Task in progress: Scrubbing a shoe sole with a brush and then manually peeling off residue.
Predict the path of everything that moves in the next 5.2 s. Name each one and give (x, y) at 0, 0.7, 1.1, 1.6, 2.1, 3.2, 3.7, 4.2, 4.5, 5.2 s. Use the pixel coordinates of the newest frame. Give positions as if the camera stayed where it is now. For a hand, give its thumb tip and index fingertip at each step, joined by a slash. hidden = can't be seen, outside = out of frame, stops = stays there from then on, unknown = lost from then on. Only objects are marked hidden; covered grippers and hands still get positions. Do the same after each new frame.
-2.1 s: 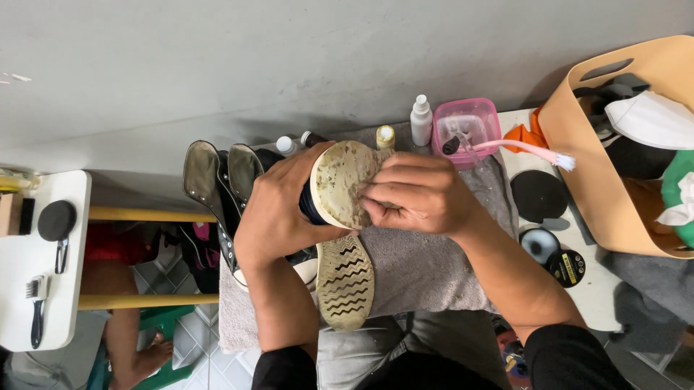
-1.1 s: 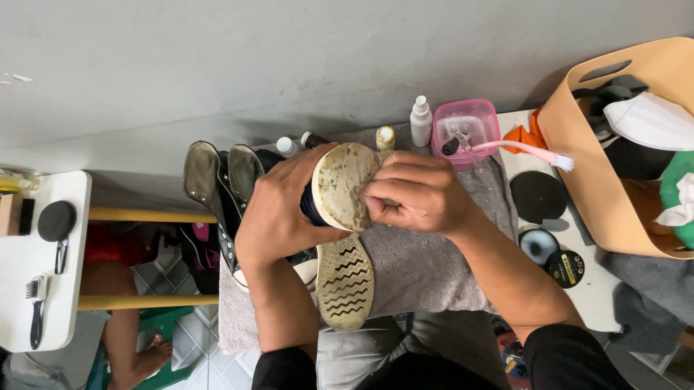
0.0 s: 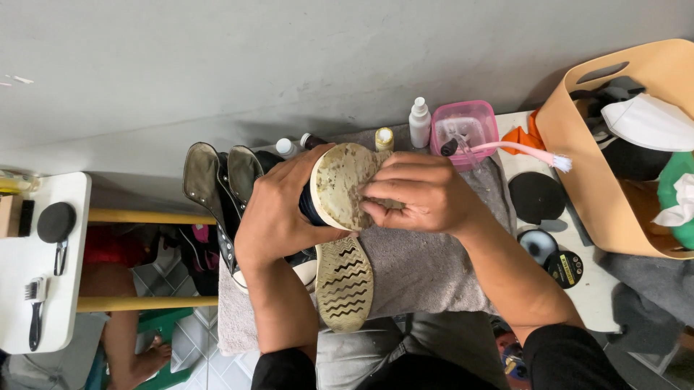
left hand: (360, 230)/(335, 146) (361, 227)/(332, 143) (361, 230)/(336, 144) (361, 230)/(336, 146) (359, 230)/(335, 147) (362, 232)/(340, 148) (362, 229)/(338, 148) (362, 232)/(340, 150) (359, 235)/(344, 152) (364, 240)/(349, 153)
right hand: (362, 199)/(364, 200) (363, 188)/(365, 199) (368, 188)/(367, 199) (366, 193)/(365, 200) (367, 198)/(360, 196) (363, 204)/(365, 201) (369, 199)/(363, 204) (373, 197)/(365, 204) (372, 190)/(363, 193) (363, 197)/(362, 200)

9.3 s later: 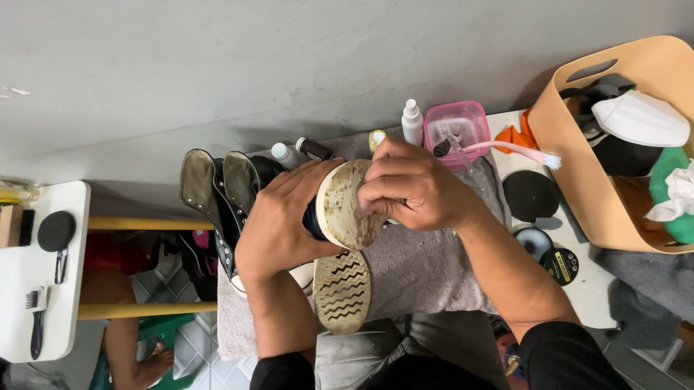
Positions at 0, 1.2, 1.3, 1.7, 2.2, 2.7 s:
right hand: (357, 209)/(360, 207) (358, 206)/(361, 206) (356, 207)/(361, 204) (354, 200)/(362, 201) (352, 206)/(354, 197) (358, 193)/(357, 196)

